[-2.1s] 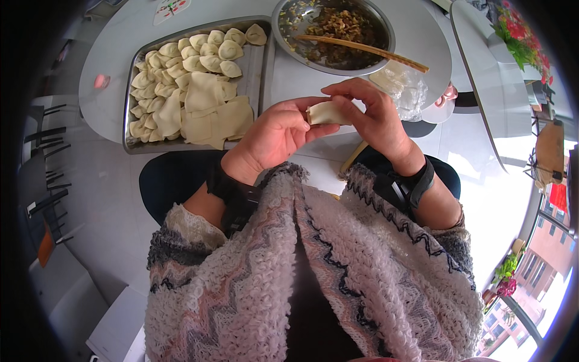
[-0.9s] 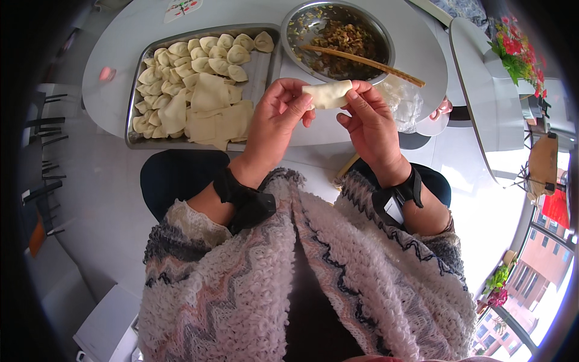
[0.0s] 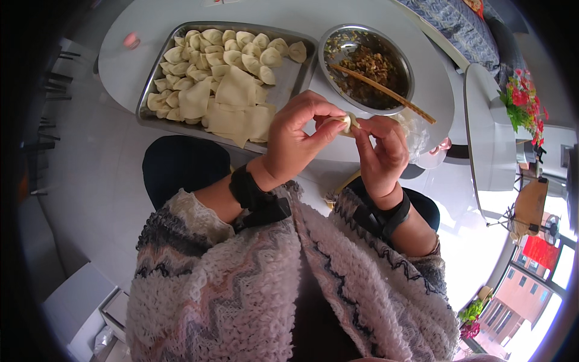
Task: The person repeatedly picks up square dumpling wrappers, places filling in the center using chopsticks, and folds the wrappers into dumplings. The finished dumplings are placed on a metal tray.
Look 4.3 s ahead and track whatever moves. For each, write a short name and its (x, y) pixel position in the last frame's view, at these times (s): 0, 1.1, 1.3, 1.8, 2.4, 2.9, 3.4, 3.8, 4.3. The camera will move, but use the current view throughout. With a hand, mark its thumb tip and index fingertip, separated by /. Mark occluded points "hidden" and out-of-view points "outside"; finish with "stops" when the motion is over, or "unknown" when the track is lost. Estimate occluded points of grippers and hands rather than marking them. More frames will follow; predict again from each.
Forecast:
folded dumpling: (349, 124) (341, 130) (338, 130) (336, 133) (344, 125) (338, 132) (337, 127) (335, 129) (331, 134)
left hand: (341, 124)/(341, 113) (336, 132)/(341, 121) (333, 129)/(336, 119) (332, 128)/(335, 122) (338, 118)/(336, 113) (336, 121)/(335, 118) (333, 116)/(332, 114) stops
right hand: (355, 130)/(361, 122) (347, 129)/(344, 121) (347, 131)/(343, 121) (344, 132)/(350, 114) (336, 140)/(336, 114) (330, 144)/(330, 120) (334, 139)/(330, 120) (333, 139)/(329, 119) (335, 139)/(327, 123)

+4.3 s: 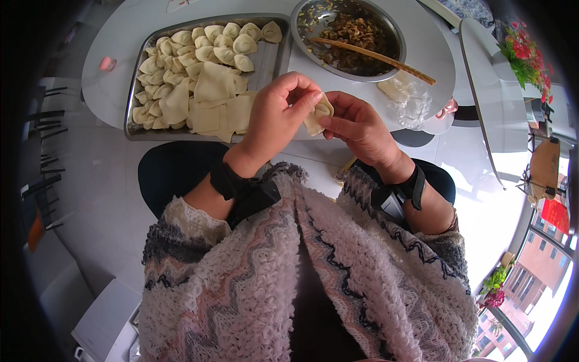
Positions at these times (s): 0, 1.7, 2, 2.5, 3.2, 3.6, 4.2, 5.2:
folded dumpling: (318, 113) (329, 99) (334, 93) (336, 93) (335, 89) (336, 93) (334, 97) (327, 108)
left hand: (318, 94)/(315, 95) (315, 86)/(314, 94) (322, 94)/(314, 105) (319, 93)/(316, 112) (330, 107)/(318, 120) (325, 95)/(326, 95) (322, 95)/(331, 83) (319, 95)/(323, 94)
right hand: (322, 118)/(312, 103) (333, 107)/(324, 94) (341, 99)/(332, 86) (341, 100)/(334, 84) (339, 103)/(333, 80) (338, 104)/(335, 76) (348, 90)/(342, 84) (340, 94)/(333, 84)

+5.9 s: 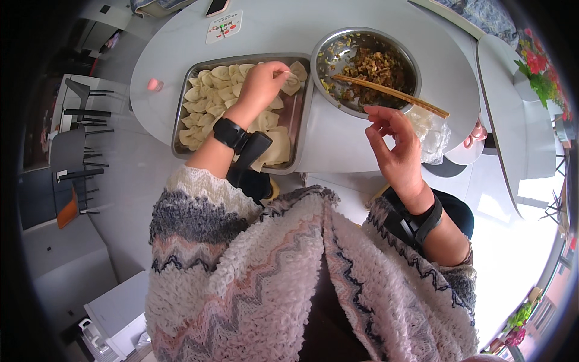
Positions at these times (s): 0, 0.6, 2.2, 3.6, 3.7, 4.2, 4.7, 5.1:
square dumpling wrapper: (218, 129) (218, 129) (218, 129) (218, 129) (219, 133) (221, 131) (216, 125) (324, 156)
left hand: (286, 73)/(287, 73) (292, 76)/(291, 75) (288, 78)/(287, 74) (215, 118)/(213, 111) (212, 122)/(210, 115) (216, 123)/(212, 118) (217, 118)/(213, 114) (324, 133)/(325, 119)
right hand: (372, 130)/(369, 111) (371, 132)/(369, 112) (365, 135)/(363, 117) (368, 127)/(366, 112) (369, 125)/(367, 111) (369, 121)/(367, 108) (369, 125)/(367, 111) (347, 146)/(341, 133)

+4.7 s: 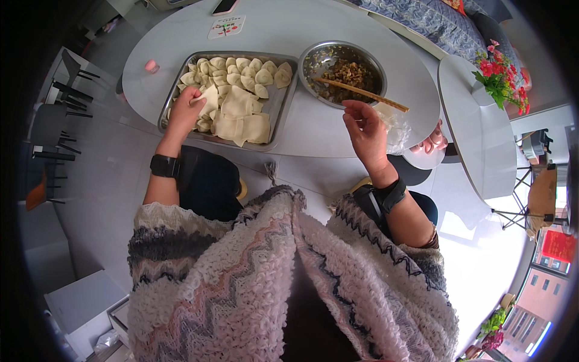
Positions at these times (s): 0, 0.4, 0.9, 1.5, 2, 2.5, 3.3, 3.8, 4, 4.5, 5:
square dumpling wrapper: (208, 100) (313, 128) (337, 122) (315, 125) (313, 121) (311, 119) (311, 118) (310, 117) (308, 114) stops
pair of wooden chopsticks: (364, 92) (364, 92) (364, 92) (364, 92) (375, 93) (389, 95) (376, 98) (382, 104) (379, 105) stops
left hand: (205, 101)/(201, 97) (307, 116)/(309, 106) (312, 113)/(320, 107) (305, 116)/(319, 110) (301, 112)/(312, 108) (298, 113)/(311, 108) (298, 111)/(310, 105) (297, 110)/(309, 103) (295, 108)/(306, 100) (292, 103)/(304, 96) (293, 104)/(307, 100)
right hand: (346, 117)/(345, 105) (327, 128)/(322, 119) (348, 116)/(341, 109) (378, 115)/(381, 116) (403, 100)/(395, 99) (430, 100)/(412, 101) (411, 101)/(396, 104) (424, 101)/(402, 107) (419, 102)/(398, 105) (414, 105)/(393, 106) (431, 108)/(408, 109)

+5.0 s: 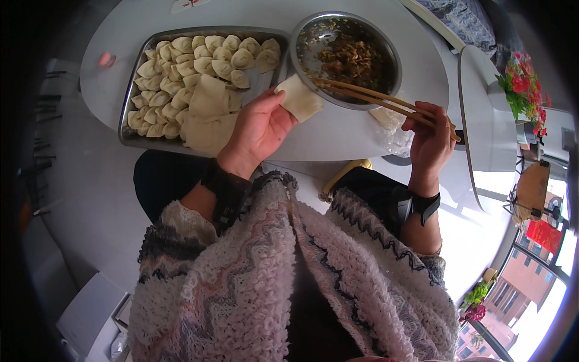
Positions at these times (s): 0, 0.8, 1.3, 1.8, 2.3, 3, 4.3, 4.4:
square dumpling wrapper: (299, 98) (298, 98) (299, 100) (297, 98) (299, 100) (301, 102) (306, 108) (306, 108)
pair of wooden chopsticks: (385, 100) (383, 110) (385, 109) (380, 98) (392, 104) (382, 109) (396, 105) (401, 106)
right hand: (446, 109)/(419, 105) (448, 122)/(421, 115) (459, 119)/(432, 117) (448, 115)/(421, 110) (458, 119)/(438, 117) (453, 116)/(434, 115) (464, 119)/(445, 119) (466, 118)/(448, 118)

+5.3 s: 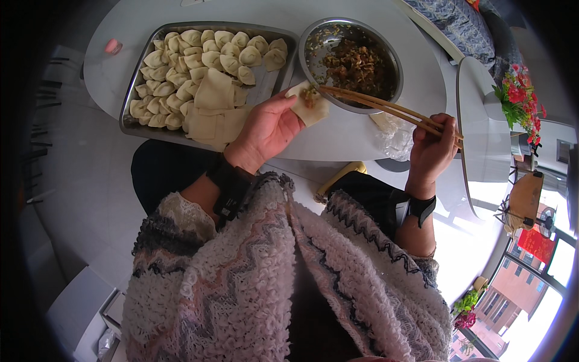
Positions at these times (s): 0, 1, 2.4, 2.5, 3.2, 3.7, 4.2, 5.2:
pair of wooden chopsticks: (393, 109) (384, 107) (390, 101) (387, 102) (399, 98) (380, 109) (387, 108) (387, 109)
right hand: (456, 120)/(438, 119) (445, 116)/(426, 116) (434, 110)/(416, 109) (430, 108)/(413, 109) (452, 113)/(435, 110) (440, 110)/(421, 110) (452, 111)/(434, 112) (452, 112)/(436, 114)

